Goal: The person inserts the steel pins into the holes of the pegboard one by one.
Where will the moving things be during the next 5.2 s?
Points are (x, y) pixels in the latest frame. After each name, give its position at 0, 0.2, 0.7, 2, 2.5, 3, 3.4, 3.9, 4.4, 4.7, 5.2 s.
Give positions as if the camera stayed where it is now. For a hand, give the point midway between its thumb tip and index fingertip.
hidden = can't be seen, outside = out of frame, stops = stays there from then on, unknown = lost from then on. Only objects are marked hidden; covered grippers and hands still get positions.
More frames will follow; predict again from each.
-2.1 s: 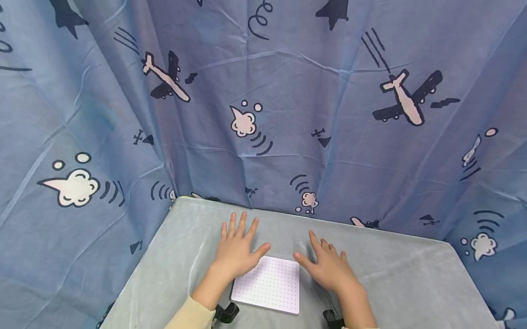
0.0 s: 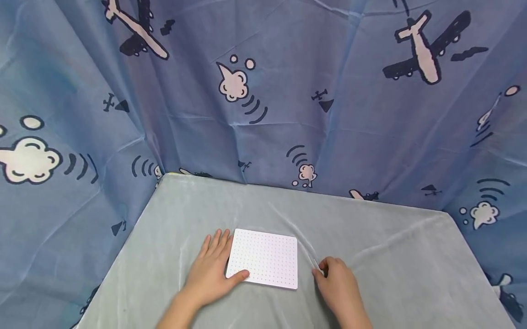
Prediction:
right hand: (326, 270) (326, 270) (326, 271) (322, 250) (295, 248) (289, 253) (289, 254) (288, 256) (287, 253) (293, 254) (328, 268)

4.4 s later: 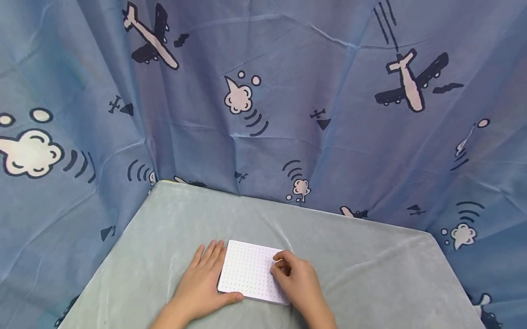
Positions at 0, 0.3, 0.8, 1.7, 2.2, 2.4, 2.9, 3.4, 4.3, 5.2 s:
right hand: (282, 265) (287, 266) (322, 281) (324, 288) (321, 289) (320, 289) (325, 276) (318, 253) (292, 261) (289, 264)

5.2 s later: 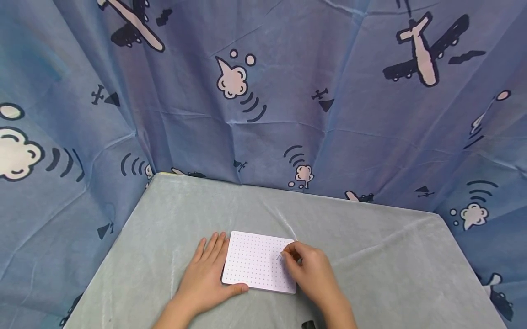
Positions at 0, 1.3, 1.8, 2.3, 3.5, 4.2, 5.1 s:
right hand: (293, 255) (329, 272) (325, 276) (327, 279) (320, 254) (299, 261) (297, 264)

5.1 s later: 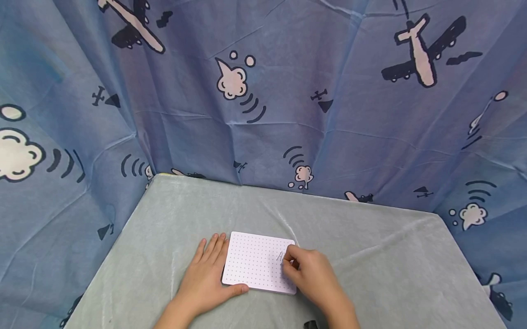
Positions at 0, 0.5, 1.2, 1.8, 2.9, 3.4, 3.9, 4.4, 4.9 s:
right hand: (297, 264) (295, 265) (292, 264) (325, 266) (327, 278) (326, 282) (323, 273) (322, 266) (316, 257)

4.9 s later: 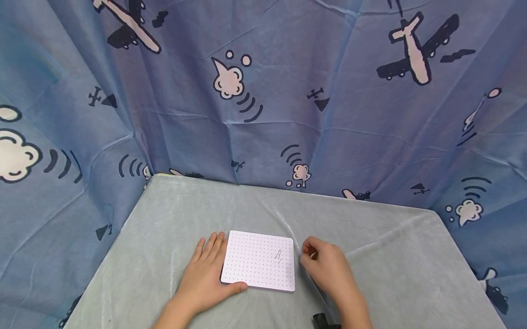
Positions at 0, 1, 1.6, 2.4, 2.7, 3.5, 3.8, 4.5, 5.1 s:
right hand: (313, 255) (297, 256) (297, 257) (295, 258) (303, 255) (332, 283) (328, 284) stops

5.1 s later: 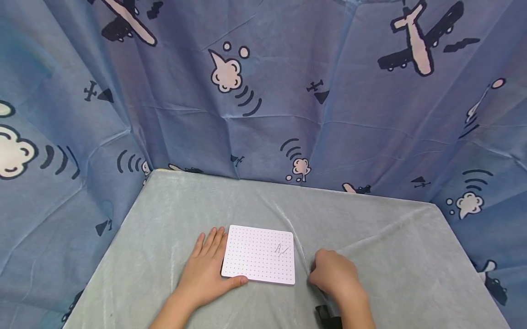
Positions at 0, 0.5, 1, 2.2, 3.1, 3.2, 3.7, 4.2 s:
right hand: (327, 278) (324, 266) (312, 253) (297, 256) (295, 255) (295, 255) (311, 254) (326, 265)

